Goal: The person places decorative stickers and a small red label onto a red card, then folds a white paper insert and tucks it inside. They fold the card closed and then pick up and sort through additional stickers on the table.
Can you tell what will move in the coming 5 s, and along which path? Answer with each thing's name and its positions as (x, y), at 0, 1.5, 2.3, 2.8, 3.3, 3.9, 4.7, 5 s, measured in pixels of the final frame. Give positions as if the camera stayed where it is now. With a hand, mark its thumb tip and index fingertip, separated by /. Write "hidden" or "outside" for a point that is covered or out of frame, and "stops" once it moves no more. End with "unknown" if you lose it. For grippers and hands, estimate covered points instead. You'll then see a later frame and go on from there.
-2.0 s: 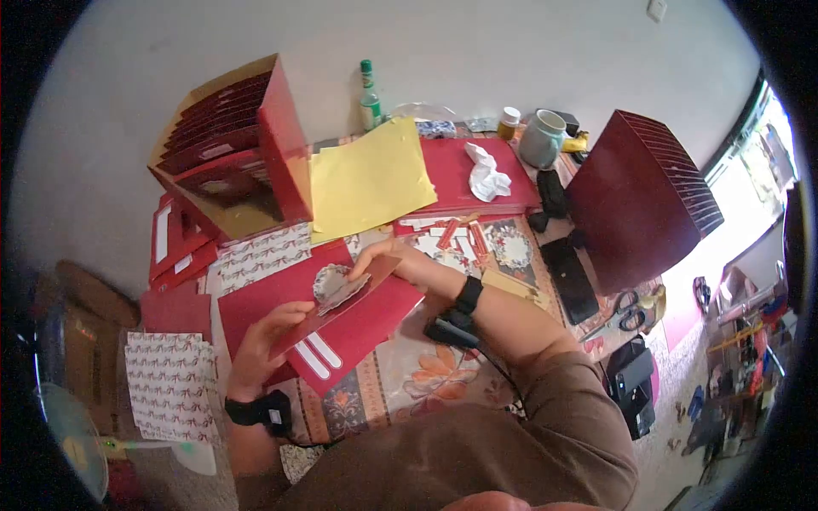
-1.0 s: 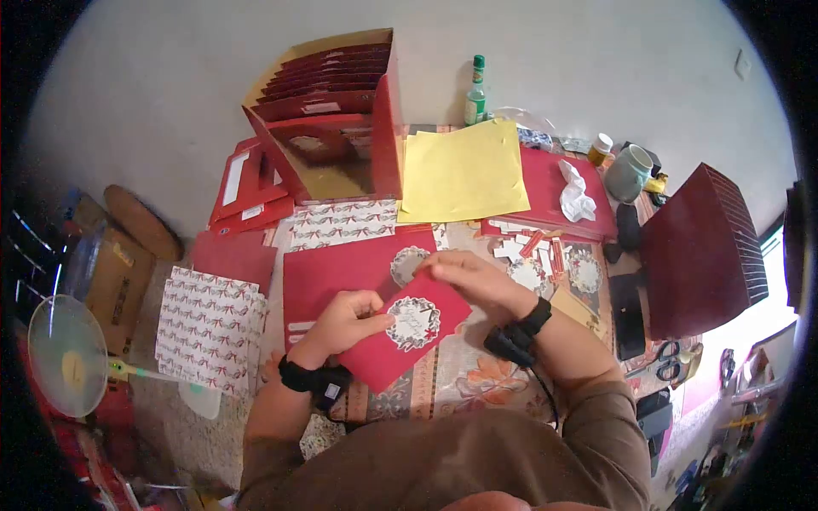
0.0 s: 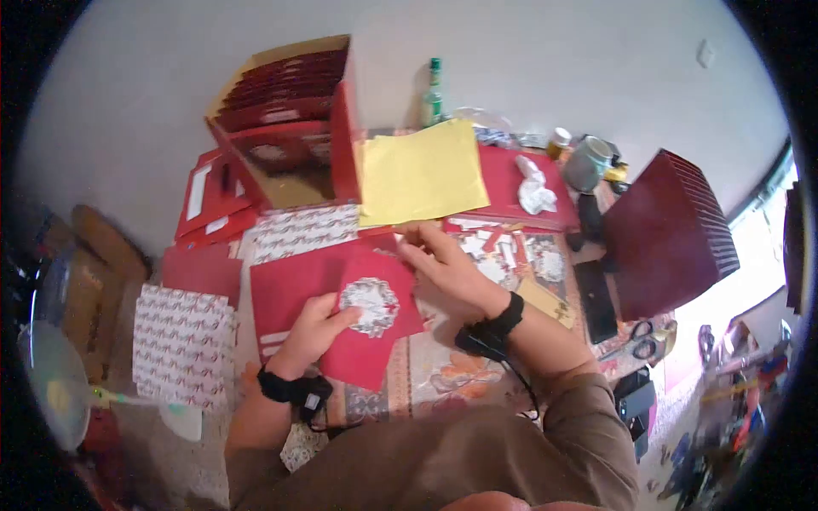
right hand: (401, 253)/(397, 240) (552, 274)/(554, 238) (554, 267)/(558, 235) (555, 269)/(558, 235) (551, 270)/(553, 236) (549, 273)/(552, 238) (542, 274)/(545, 239) (543, 276)/(544, 244)

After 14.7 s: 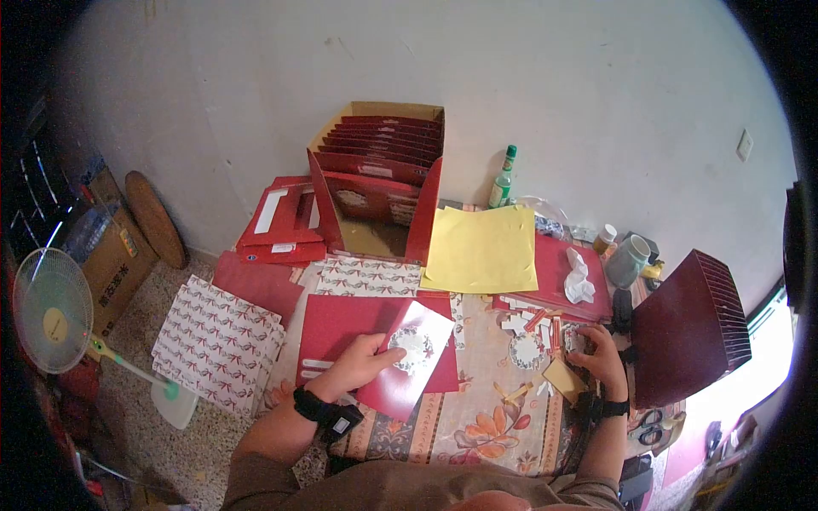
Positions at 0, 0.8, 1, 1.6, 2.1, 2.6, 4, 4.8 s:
stack of wreath stickers: (574, 340) (578, 341) (580, 339) (583, 341) (580, 343) (575, 344) (592, 337) (592, 338)
right hand: (571, 360)/(579, 334) (575, 354)/(585, 328) (577, 352)/(588, 323) (580, 359)/(591, 327) (580, 366)/(588, 330) (573, 366)/(579, 334) (585, 354)/(598, 320) (584, 354)/(599, 324)

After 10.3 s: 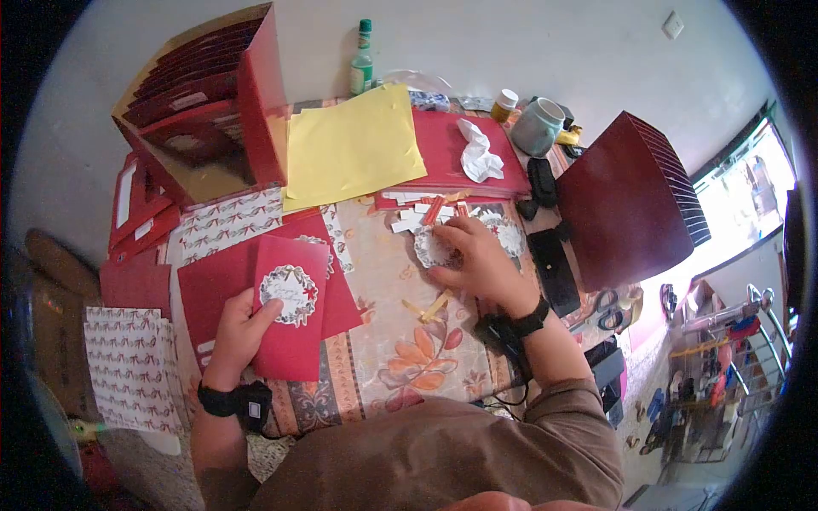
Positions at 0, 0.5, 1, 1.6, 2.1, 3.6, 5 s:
folded red card with wreath: (289, 308) (290, 306) (290, 307) (289, 308) (287, 300) (280, 329) (362, 177)
unfolded red card with wreath: (248, 281) (248, 281) (248, 281) (248, 281) (248, 281) (248, 281) (273, 289)
round wreath sticker: (435, 248) (463, 234) (482, 226) (468, 231) (439, 239) (446, 239) (446, 239)
left hand: (277, 303)/(285, 294) (278, 300)/(285, 294) (278, 301)/(285, 295) (277, 301)/(285, 293) (274, 298)/(280, 290) (258, 317)/(263, 300) (269, 314)/(248, 273)
right hand: (439, 272)/(437, 226) (473, 249)/(455, 223) (493, 228)/(468, 214) (473, 224)/(464, 223) (443, 264)/(436, 233) (303, 332)/(303, 326) (374, 210)/(360, 208)

